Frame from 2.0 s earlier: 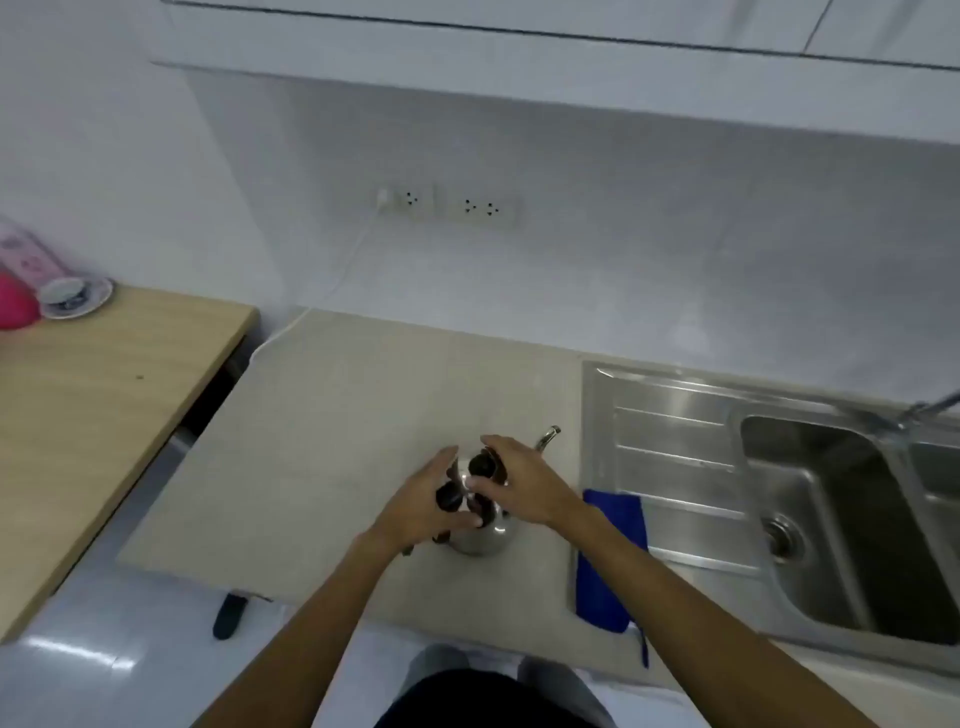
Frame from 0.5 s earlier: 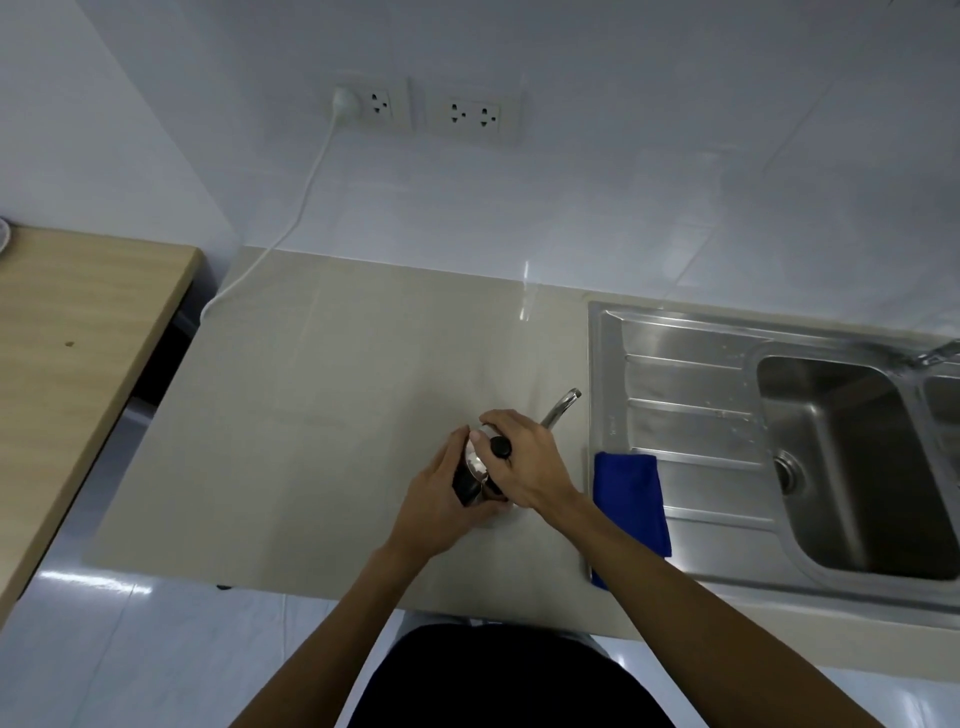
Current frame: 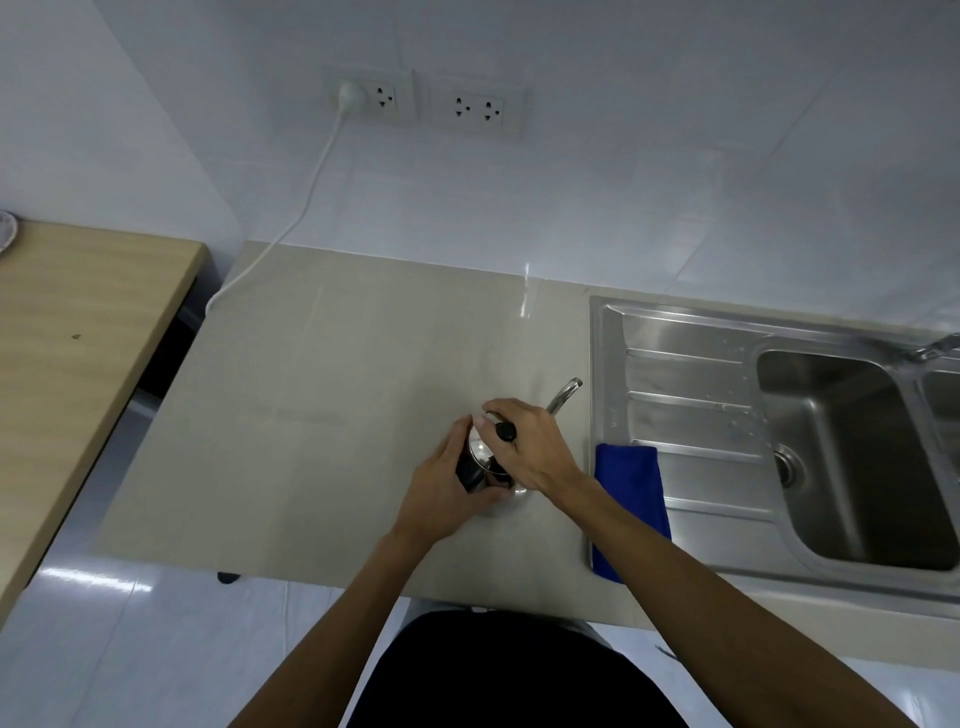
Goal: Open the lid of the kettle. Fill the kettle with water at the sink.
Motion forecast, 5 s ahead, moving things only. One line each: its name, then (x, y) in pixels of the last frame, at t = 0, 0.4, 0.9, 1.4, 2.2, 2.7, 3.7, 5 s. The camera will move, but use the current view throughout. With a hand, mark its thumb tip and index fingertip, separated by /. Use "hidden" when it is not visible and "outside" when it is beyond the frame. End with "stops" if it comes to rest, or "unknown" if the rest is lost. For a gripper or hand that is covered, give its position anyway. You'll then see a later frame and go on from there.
steel gooseneck kettle: (487, 471) (489, 477) (491, 475) (500, 465) (502, 463) (502, 462) (712, 463) outside
steel kettle lid with black knob: (499, 434) (497, 434) (514, 436) (563, 543) (538, 556) (540, 558) (540, 558) hidden
left hand: (514, 487)/(473, 413) (516, 485)/(483, 420) (513, 486)/(485, 423) (512, 492)/(471, 418) (514, 492)/(468, 417) (483, 496)/(473, 450) (668, 485)/(663, 419) outside
right hand: (479, 414)/(486, 411) (475, 418)/(485, 405) (492, 419)/(502, 398) (546, 530)/(573, 478) (520, 546)/(551, 481) (506, 499)/(536, 410) (697, 516)/(736, 420) outside

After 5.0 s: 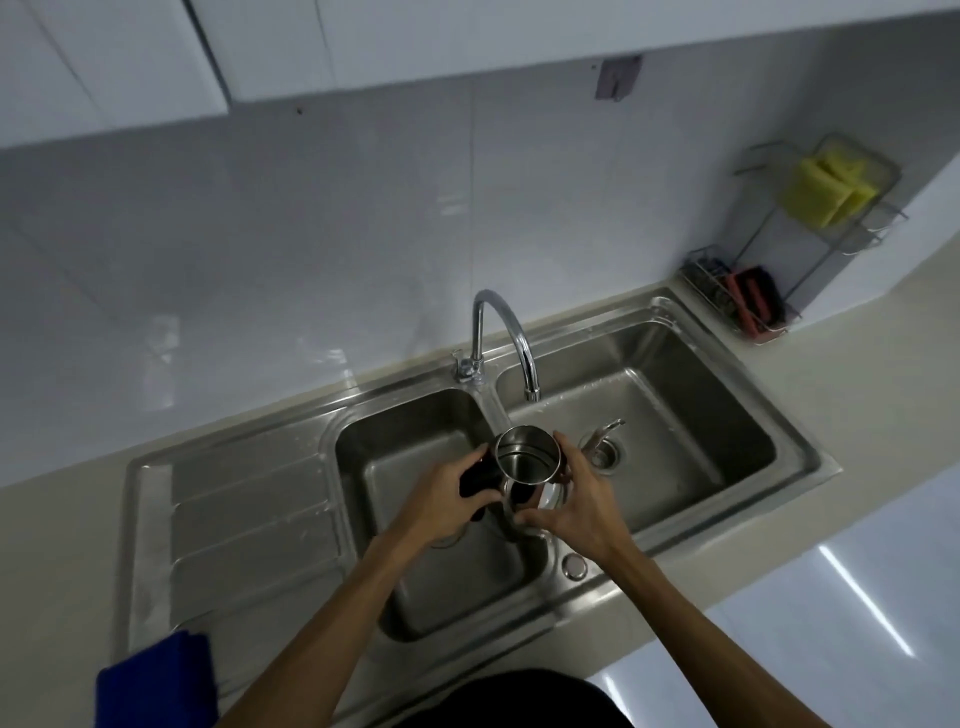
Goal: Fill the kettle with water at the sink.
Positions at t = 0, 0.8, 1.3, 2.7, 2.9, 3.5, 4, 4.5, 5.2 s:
steel gooseneck kettle: (526, 474) (523, 432) (523, 434) stops
chrome faucet lever: (461, 365) (461, 365) (461, 365) (450, 353) (440, 351) stops
left hand: (499, 495)/(486, 441) (502, 444)/(496, 402) (500, 448)/(494, 405) (442, 383)/(438, 339) (425, 388)/(416, 353) (513, 442)/(492, 392) (512, 445)/(500, 395) (509, 448)/(501, 395) (513, 447)/(507, 390)
right hand: (514, 526)/(549, 436) (518, 471)/(542, 397) (513, 469)/(551, 393) (514, 460)/(545, 396) (515, 461)/(545, 396) (514, 466)/(546, 399) (513, 457)/(551, 394) (575, 417)/(583, 406) (584, 419)/(579, 415)

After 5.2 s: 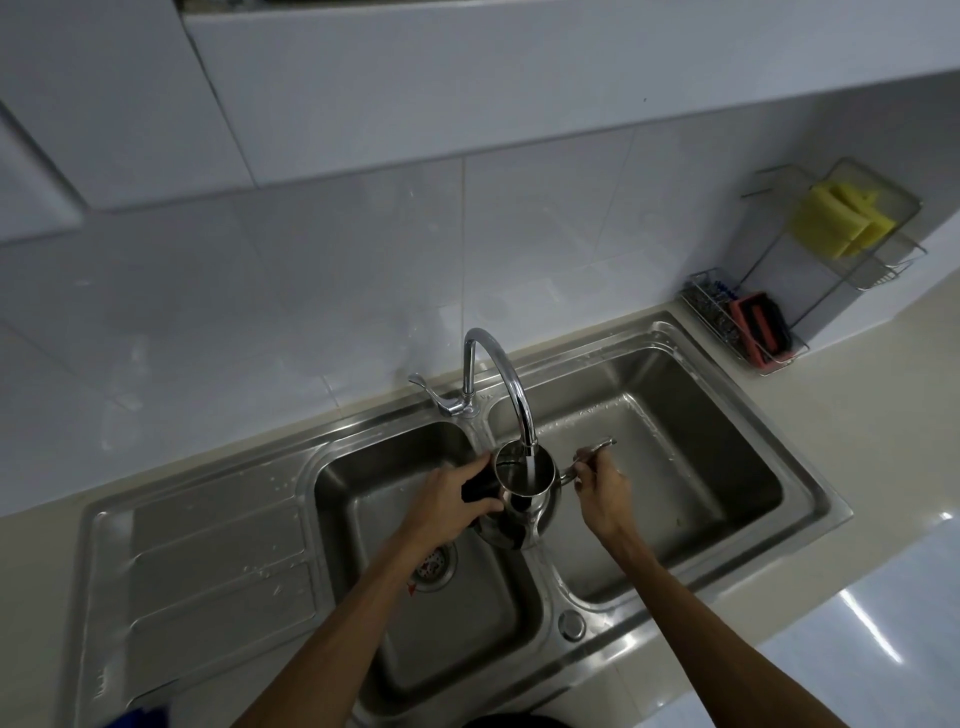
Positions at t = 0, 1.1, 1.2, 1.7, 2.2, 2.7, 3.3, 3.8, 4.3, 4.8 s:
right hand: (583, 466)/(578, 462) (590, 469)/(583, 466) (590, 470)/(582, 465) (590, 468)/(584, 463) (590, 467)/(584, 462) (592, 466)/(586, 460) (589, 474)/(584, 469) (586, 479)/(587, 475) (517, 521)/(563, 467) (501, 522)/(545, 450)

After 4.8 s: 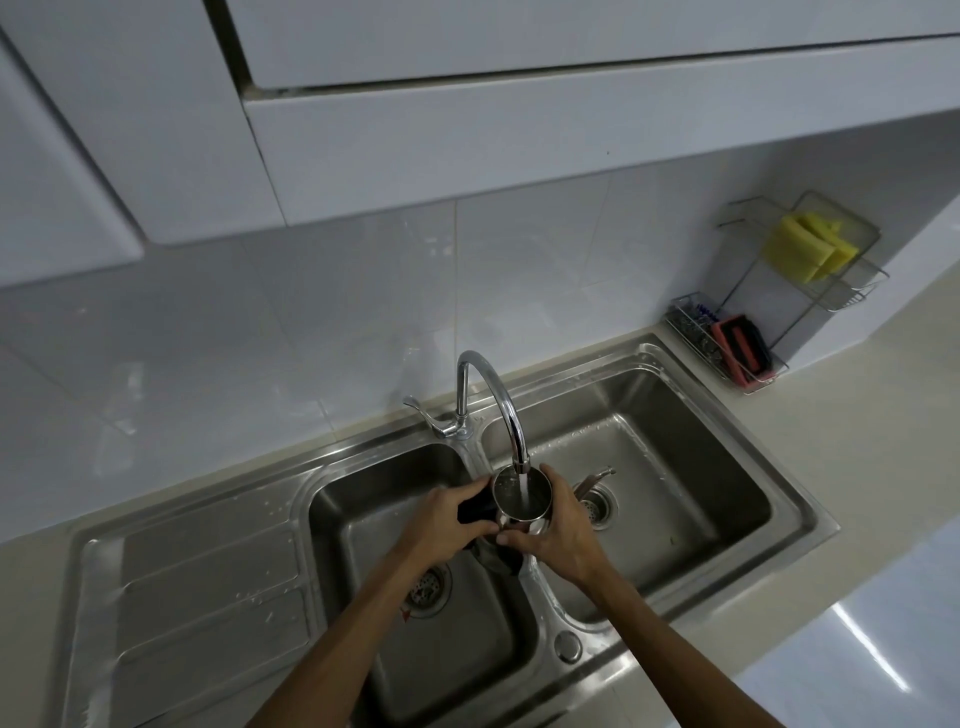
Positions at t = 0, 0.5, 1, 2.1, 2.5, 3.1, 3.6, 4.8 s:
chrome faucet lever: (422, 413) (422, 413) (422, 413) (424, 412) (423, 412) (432, 410) (442, 414) (446, 418)
left hand: (498, 529)/(499, 467) (497, 528)/(498, 466) (488, 495)/(484, 465) (399, 384)/(412, 399) (394, 390)/(406, 400) (410, 393)/(422, 398) (423, 389)/(440, 402) (488, 528)/(483, 483)

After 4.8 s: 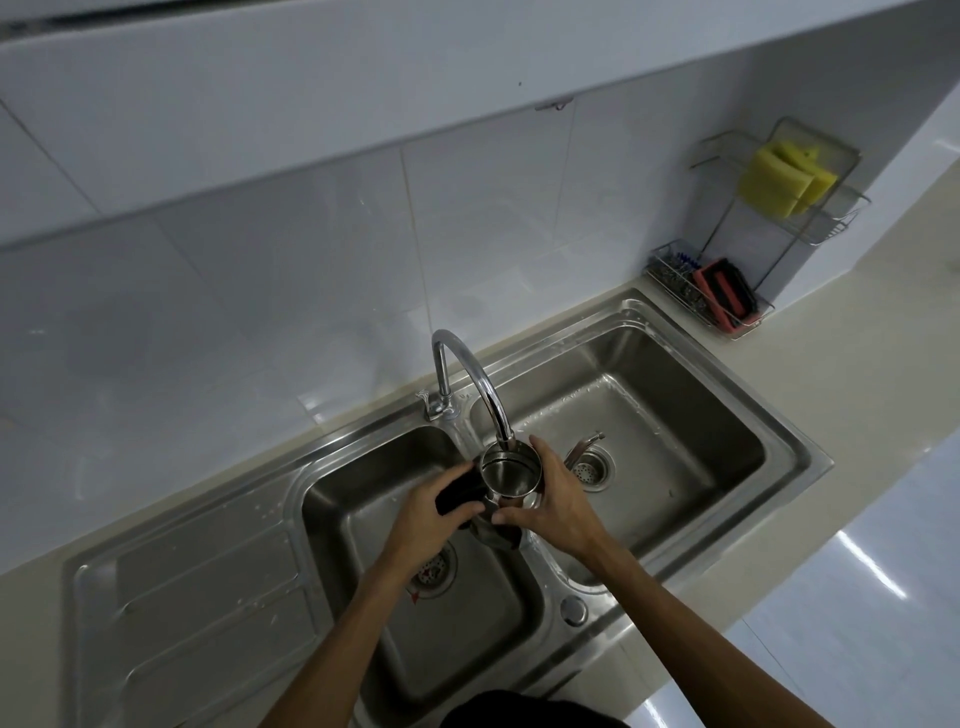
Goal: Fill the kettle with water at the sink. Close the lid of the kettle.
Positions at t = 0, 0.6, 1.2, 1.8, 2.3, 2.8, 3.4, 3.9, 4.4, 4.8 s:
steel gooseneck kettle: (507, 492) (510, 491) (504, 511) (352, 668) outside outside outside outside outside outside
left hand: (479, 509)/(471, 463) (482, 513)/(470, 464) (470, 541)/(459, 506) outside/(273, 678) outside outside outside outside outside outside
right hand: (490, 517)/(532, 437) (563, 481)/(565, 465) (553, 500)/(547, 487) (423, 627)/(416, 614) outside outside outside outside outside outside

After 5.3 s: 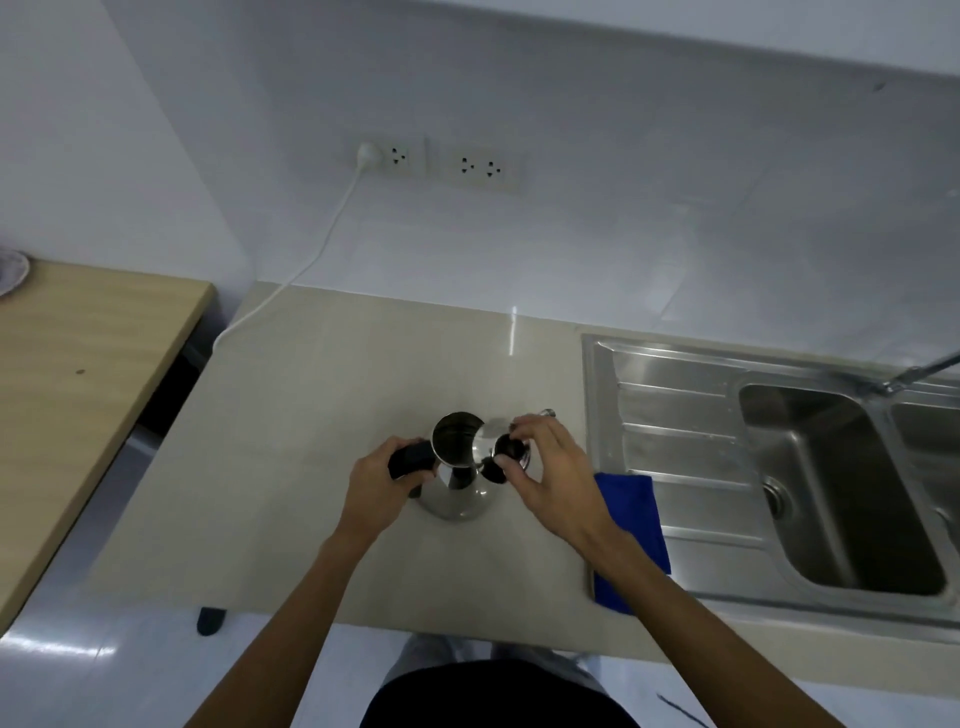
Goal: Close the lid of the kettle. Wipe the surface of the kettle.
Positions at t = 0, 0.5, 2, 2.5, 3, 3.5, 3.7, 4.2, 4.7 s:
steel gooseneck kettle: (458, 467) (454, 471) (455, 471) (471, 471) (488, 488) (500, 489) (497, 486) (498, 473) (500, 477)
steel kettle lid with black knob: (502, 447) (459, 434) (455, 438) (465, 454) stops
blue cloth: (631, 533) (631, 533) (631, 533) (627, 537) (617, 535) (524, 513) (513, 505) (508, 486) (510, 482)
left hand: (428, 478)/(423, 449) (430, 477)/(420, 452) (427, 480)/(421, 452) (442, 491)/(429, 466) (478, 515)/(456, 506) (514, 449)/(507, 436) (506, 443)/(509, 438) (505, 431)/(507, 414) (503, 434)/(492, 410)
right hand: (501, 461)/(512, 440) (455, 433)/(466, 422) (456, 435)/(468, 420) (588, 509)/(617, 493) (606, 526)/(624, 504) (532, 481)/(532, 477) (538, 470)/(516, 472) (531, 456)/(522, 438) (530, 451)/(515, 437)

